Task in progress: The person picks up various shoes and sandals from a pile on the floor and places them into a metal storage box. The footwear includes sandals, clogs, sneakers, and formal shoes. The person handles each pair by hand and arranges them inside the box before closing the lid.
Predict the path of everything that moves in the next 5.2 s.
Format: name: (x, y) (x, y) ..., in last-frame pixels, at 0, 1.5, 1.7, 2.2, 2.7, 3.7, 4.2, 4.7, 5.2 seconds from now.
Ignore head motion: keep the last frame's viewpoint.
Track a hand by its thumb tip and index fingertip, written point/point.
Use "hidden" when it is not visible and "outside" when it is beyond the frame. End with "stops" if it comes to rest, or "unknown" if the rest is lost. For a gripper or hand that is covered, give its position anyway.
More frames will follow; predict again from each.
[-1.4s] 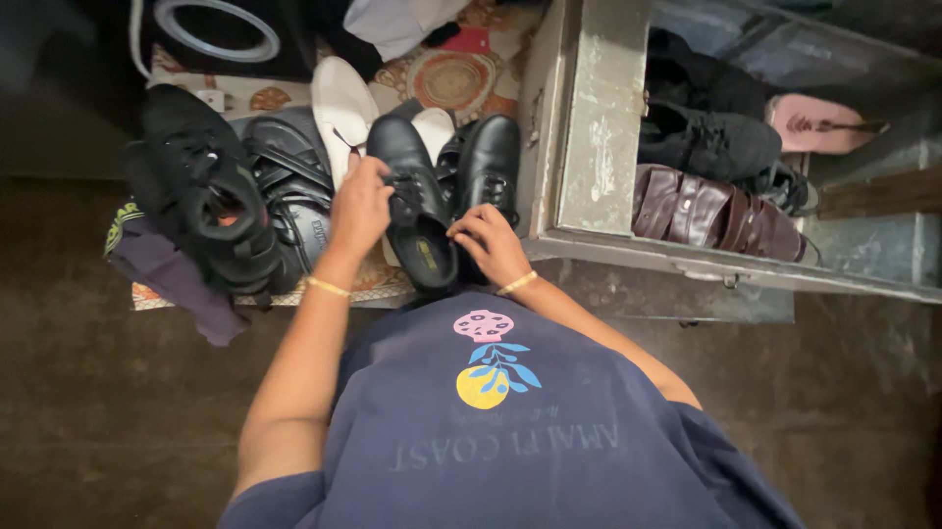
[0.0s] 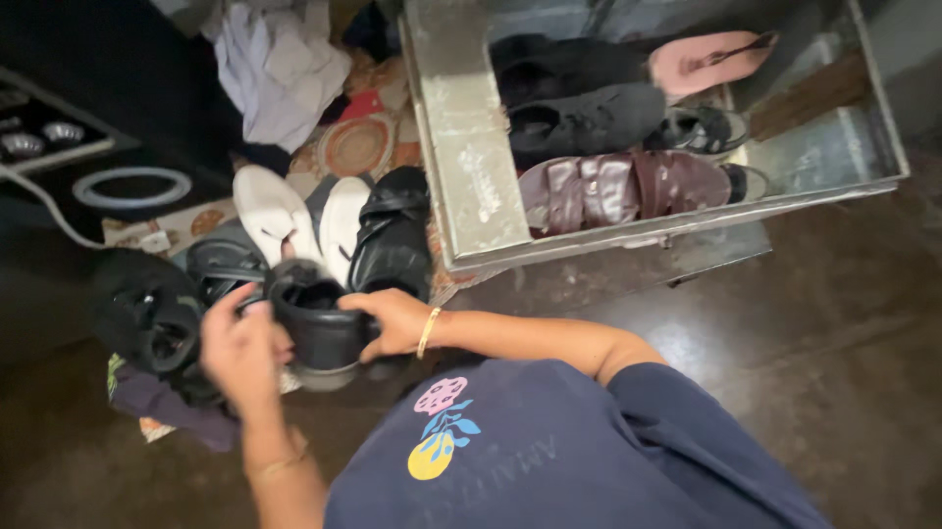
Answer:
black leather formal shoe: (316, 320) (730, 99) (757, 80) (776, 112) stops
black leather formal shoe: (389, 279) (776, 69) (808, 46) (813, 92) stops
white slip-on shoe: (275, 217) (275, 217) (275, 217) (275, 217) (275, 217) (309, 213) (315, 213) (445, 208) (590, 91)
white slip-on shoe: (343, 225) (343, 225) (343, 225) (343, 225) (343, 225) (382, 204) (349, 115) (442, 136) (632, 126)
left hand: (264, 305)/(250, 290) (753, 169)/(750, 120) (746, 164)/(741, 115) (628, 191)/(624, 143) (402, 286)/(382, 266) (323, 243)/(320, 236) (334, 249)/(308, 230) (435, 190)/(427, 161) (583, 168)/(573, 136)
right hand: (367, 358)/(342, 304) (777, 171)/(773, 149) (789, 146)/(790, 114) (625, 151)/(614, 127) (415, 292)/(394, 275) (371, 280)/(351, 271) (468, 118)/(461, 104) (520, 186)/(506, 141) (649, 136)/(614, 103)

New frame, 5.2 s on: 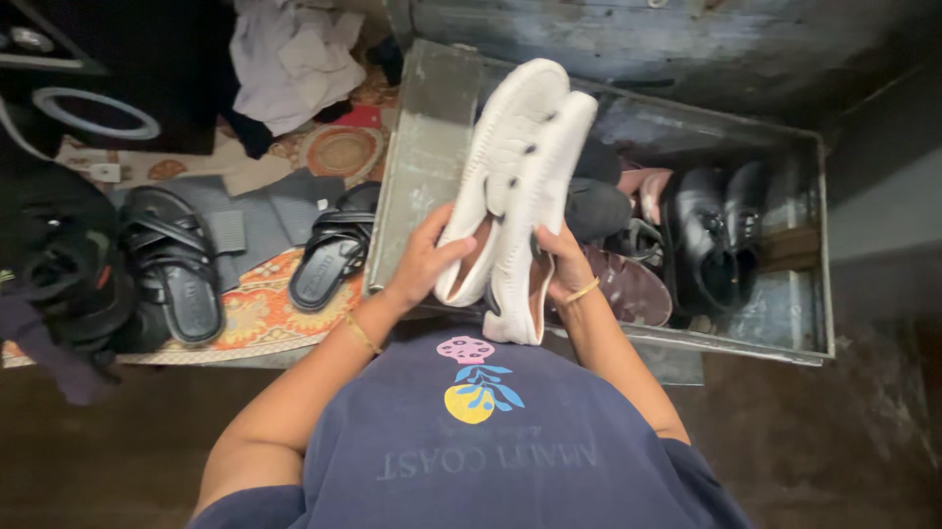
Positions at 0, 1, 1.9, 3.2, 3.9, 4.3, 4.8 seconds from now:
white slip-on shoe: (496, 169) (644, 205) (622, 207) stops
white slip-on shoe: (539, 213) (677, 197) (666, 211) stops
black lace-up sneaker: (44, 242) (44, 242) (44, 242) (231, 237) (212, 227) (269, 150) (594, 145)
black lace-up sneaker: (74, 309) (74, 309) (74, 309) (64, 257) (46, 260) (190, 185) (514, 138)
left hand: (470, 242)/(472, 207) (598, 257)/(584, 212) (278, 261)/(229, 214) (135, 305)/(90, 296) (134, 325)/(95, 330) (217, 282)/(171, 277) (511, 273)/(500, 253)
right hand: (538, 229)/(525, 186) (633, 217)/(671, 179) (335, 272)/(323, 216) (259, 328)/(230, 293) (248, 315)/(221, 298) (321, 283)/(282, 258) (588, 273)/(579, 240)

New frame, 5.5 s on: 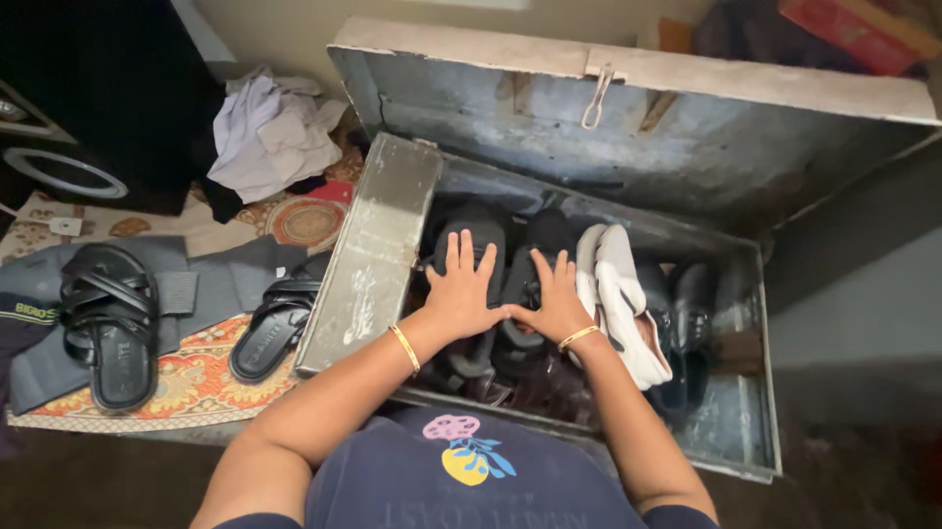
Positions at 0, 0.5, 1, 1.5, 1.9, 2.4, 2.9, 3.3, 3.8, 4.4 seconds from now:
black lace-up sneaker: (471, 282) (462, 283) (460, 282) (448, 296) stops
black cross-strap sandal: (112, 323) (112, 323) (112, 323) (112, 323) (112, 323) (127, 349) (133, 355) (138, 369) (53, 380) outside
black cross-strap sandal: (280, 320) (280, 320) (280, 320) (280, 320) (280, 320) (314, 334) (301, 348) (290, 343) (254, 357) (157, 415)
left hand: (512, 318)/(490, 241) (502, 322)/(485, 256) (501, 319)/(483, 259) (444, 373)/(434, 310) (225, 381)/(184, 321) (124, 369)/(71, 353) (119, 356)/(101, 360) (76, 363)/(116, 354) outside/(70, 348) outside
right hand: (506, 316)/(536, 251) (500, 317)/(521, 253) (501, 314)/(518, 252) (435, 341)/(429, 319) (241, 425)/(204, 397) (314, 351)/(346, 312) (323, 347)/(333, 331) (302, 335)/(326, 296) (265, 344)/(317, 295) (201, 401)/(236, 357)

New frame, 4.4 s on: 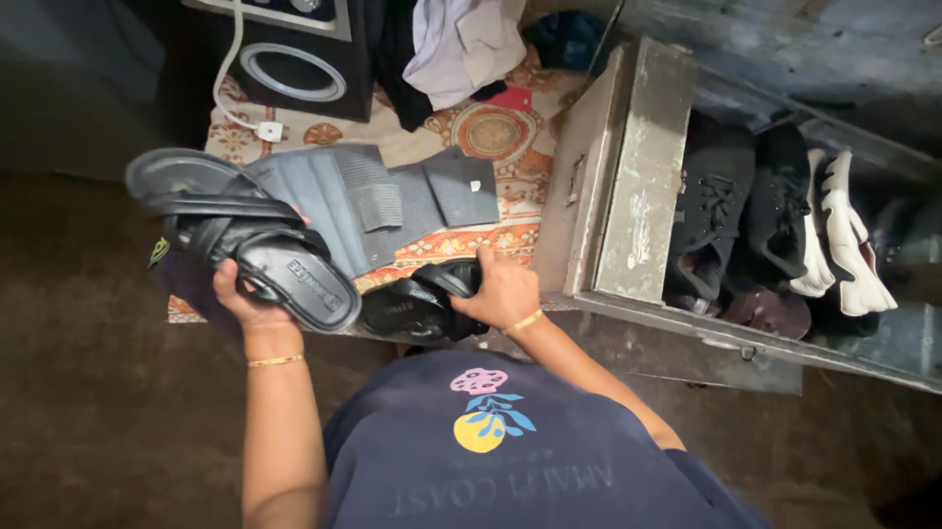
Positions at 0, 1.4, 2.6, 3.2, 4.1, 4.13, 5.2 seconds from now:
black cross-strap sandal: (243, 238) (650, 253) outside outside outside outside hidden
black cross-strap sandal: (427, 304) (686, 388) (941, 301) outside outside outside hidden
metal storage box lid: (810, 59) (810, 59) (810, 59) (810, 59) outside outside (761, 122)
left hand: (223, 265)/(270, 203) (616, 304)/(632, 179) (863, 323)/(868, 275) (784, 158)/(787, 126) outside outside (727, 169)/(710, 88)
right hand: (454, 293)/(482, 255) (630, 341)/(591, 247) (909, 266)/(938, 262) outside outside outside outside/(911, 228)

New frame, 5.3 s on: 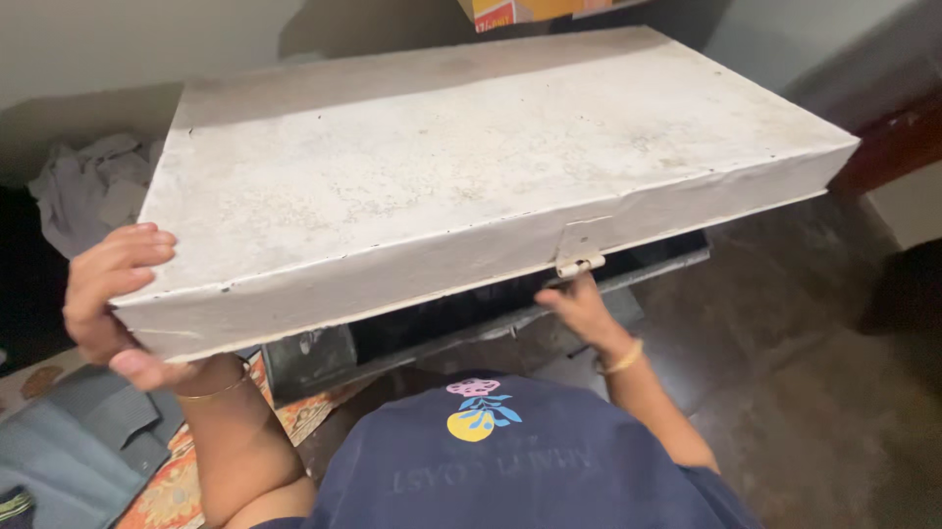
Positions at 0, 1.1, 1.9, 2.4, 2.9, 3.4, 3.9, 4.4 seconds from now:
metal storage box lid: (478, 176) (492, 217) (490, 233) (495, 244) (447, 249) (473, 237) (478, 247) (477, 253)
left hand: (129, 356)/(149, 281) (429, 365)/(397, 314) (424, 364)/(390, 335) (397, 365)/(369, 340) unknown
right hand: (572, 274)/(567, 236) (535, 352)/(555, 357) (532, 380)/(555, 368) (519, 390)/(542, 375) (748, 240)/(769, 244) (774, 250)/(759, 251) (781, 255)/(780, 254) (544, 348)/(557, 338)

